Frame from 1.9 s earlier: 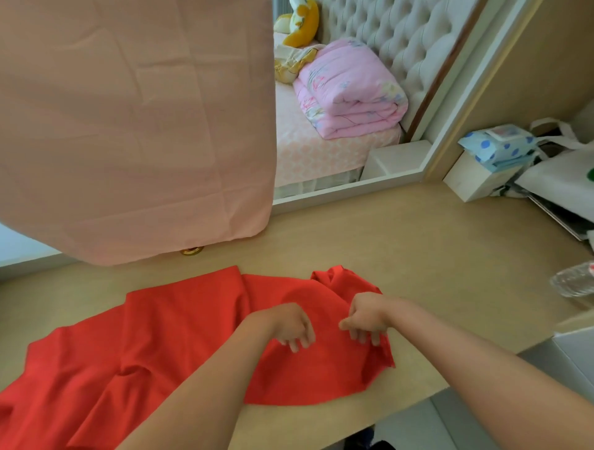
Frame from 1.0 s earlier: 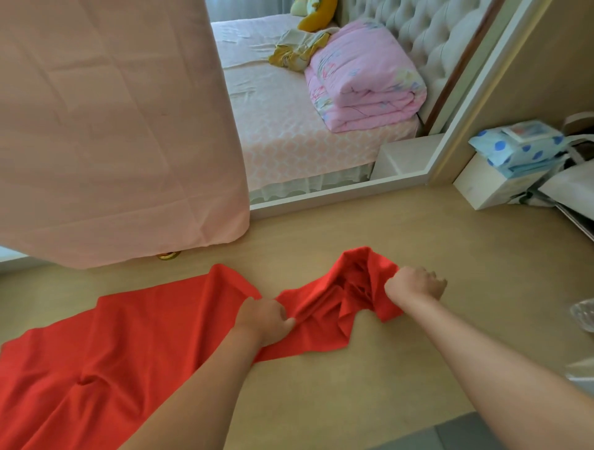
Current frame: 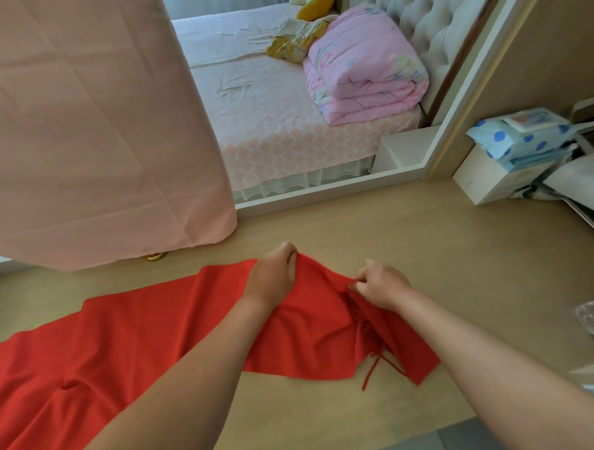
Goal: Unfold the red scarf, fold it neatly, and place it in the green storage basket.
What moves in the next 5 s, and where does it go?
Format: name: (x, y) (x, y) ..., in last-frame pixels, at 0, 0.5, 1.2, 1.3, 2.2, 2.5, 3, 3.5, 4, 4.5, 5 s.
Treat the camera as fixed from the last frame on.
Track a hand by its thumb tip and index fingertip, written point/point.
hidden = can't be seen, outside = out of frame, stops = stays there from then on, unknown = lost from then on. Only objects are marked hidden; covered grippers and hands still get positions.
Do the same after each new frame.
long red fringed scarf: (162, 343) (183, 342) (189, 353) (191, 352) (252, 336) (232, 348) (200, 352) (127, 387) (31, 444) (125, 399) (210, 359)
left hand: (291, 255)/(293, 257) (309, 309)/(316, 298) (333, 346)/(329, 301) (320, 337)/(314, 296) (104, 383)/(103, 363) (67, 427)/(58, 381) outside outside outside outside (61, 441)/(78, 406)
right hand: (349, 286)/(350, 284) (342, 295)/(331, 287) (336, 334)/(335, 298) (355, 330)/(354, 293) (151, 389)/(150, 349) (109, 414)/(106, 374) (31, 429)/(38, 387) outside outside (68, 360)/(84, 339) (100, 412)/(107, 395)

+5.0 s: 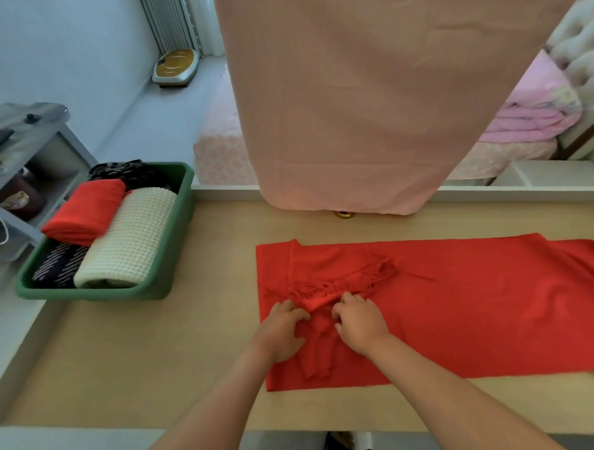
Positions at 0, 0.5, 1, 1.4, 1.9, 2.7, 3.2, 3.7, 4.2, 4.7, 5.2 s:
long red fringed scarf: (432, 306) (431, 309) (444, 303) (440, 316) (444, 320) (462, 322) (440, 313) (427, 304) (416, 299) (408, 292) (406, 304)
left hand: (302, 338)/(309, 315) (304, 343)/(304, 320) (304, 358)/(294, 314) (303, 372)/(302, 342) (293, 362)/(296, 362) (264, 319)/(283, 309) (281, 340)/(276, 346) (268, 263)/(272, 250) (241, 241)/(237, 244) (260, 269)/(260, 256) (245, 315)/(232, 307)
right hand: (333, 324)/(332, 313) (331, 327)/(322, 308) (426, 328)/(437, 312) (368, 357)/(360, 348) (386, 318)/(383, 318) (393, 318)/(381, 311) (351, 317)/(360, 328) (359, 269)/(358, 254) (341, 240)/(346, 240) (319, 274)/(314, 259) (313, 338)/(305, 314)

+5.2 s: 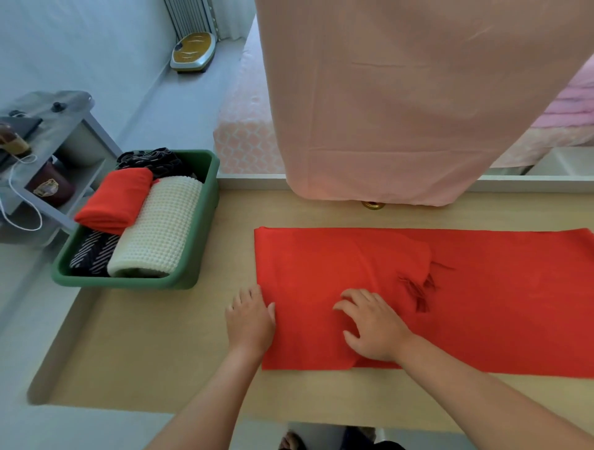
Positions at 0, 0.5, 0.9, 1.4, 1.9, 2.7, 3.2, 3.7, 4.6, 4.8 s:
long red fringed scarf: (445, 302) (441, 311) (435, 313) (452, 309) (498, 305) (475, 292) (460, 291) (464, 292) (440, 290) (437, 293)
left hand: (274, 307)/(260, 298) (239, 307)/(239, 311) (260, 343)/(263, 325) (352, 336)/(346, 311) (385, 319)/(398, 317) (414, 258)/(410, 240) (377, 257)/(385, 256) (406, 230)/(406, 215) (339, 226)/(338, 226) (330, 232)/(332, 219)
right hand: (345, 334)/(336, 309) (354, 361)/(331, 316) (351, 363)/(333, 332) (414, 339)/(408, 336) (452, 320)/(446, 314) (432, 280)/(414, 270) (409, 267)/(394, 240) (434, 236)/(436, 244) (415, 230)/(415, 230) (420, 230)/(416, 224)

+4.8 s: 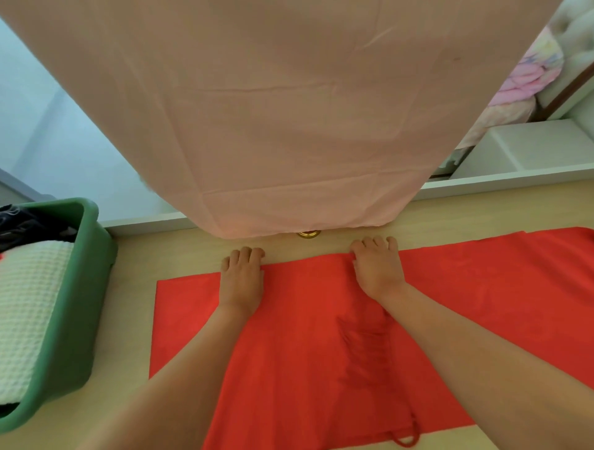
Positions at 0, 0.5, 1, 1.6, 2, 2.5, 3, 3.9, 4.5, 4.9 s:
long red fringed scarf: (385, 339) (402, 331) (389, 325) (395, 325) (391, 317) (389, 314) (391, 313) (398, 320) (390, 325) (380, 321)
left hand: (258, 277)/(258, 261) (175, 295)/(157, 293) (127, 277)/(129, 280) (201, 310)/(184, 284) (343, 396)/(331, 364) (350, 404)/(357, 394) (338, 391)/(345, 377) (122, 444)/(111, 427) outside/(108, 436) (345, 375)/(338, 346)
right hand: (361, 260)/(357, 252) (277, 305)/(264, 278) (260, 304)/(256, 274) (302, 322)/(297, 293) (385, 365)/(378, 355) (365, 428)/(361, 362) (360, 408)/(352, 360) (273, 433)/(248, 394) outside/(236, 411) (407, 379)/(398, 349)

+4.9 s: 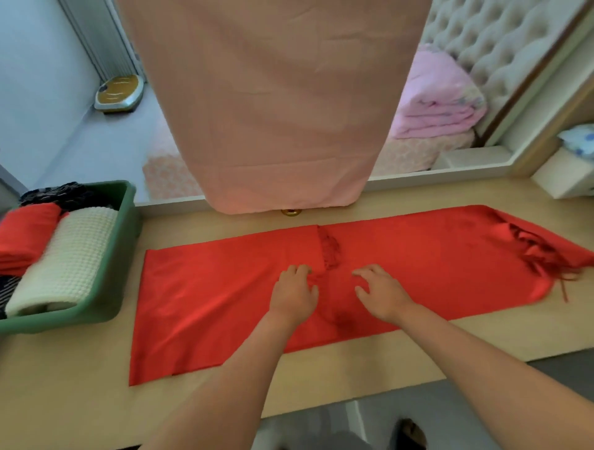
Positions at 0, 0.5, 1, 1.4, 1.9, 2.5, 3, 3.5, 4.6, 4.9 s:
long red fringed scarf: (348, 283) (348, 283) (358, 278) (366, 268) (309, 285) (288, 299) (280, 291) (287, 286) (290, 289) (296, 288)
left hand: (313, 286)/(309, 270) (495, 271)/(489, 259) (547, 263)/(542, 241) (552, 237)/(542, 209) (443, 208)/(446, 213) (382, 238)/(380, 243) (356, 242)/(354, 227) (405, 260)/(407, 252) (398, 286)/(400, 293) (418, 316)/(402, 307)
right hand: (357, 289)/(353, 274) (527, 275)/(518, 263) (568, 260)/(558, 242) (559, 214)/(563, 227) (452, 207)/(451, 212) (414, 286)/(416, 275) (390, 269)/(399, 263) (420, 250)/(427, 260) (476, 308)/(463, 276) (463, 314)/(444, 287)

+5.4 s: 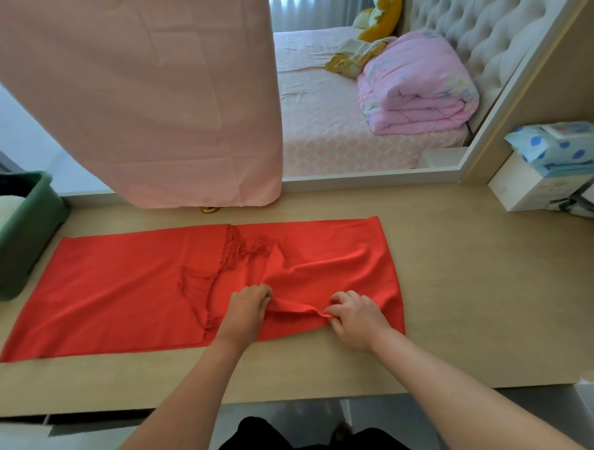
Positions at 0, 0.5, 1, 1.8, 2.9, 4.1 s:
long red fringed scarf: (212, 283) (209, 282) (208, 280) (210, 276) (234, 275) (164, 277)
left hand: (267, 300)/(270, 302) (253, 271)/(256, 273) (278, 242)/(276, 237) (276, 239)/(279, 227) (386, 270)/(395, 263) (219, 232)/(223, 235)
right hand: (331, 317)/(323, 311) (301, 263)/(298, 265) (303, 240)/(300, 233) (306, 249)/(309, 231) (412, 312)/(424, 302) (229, 277)/(230, 270)

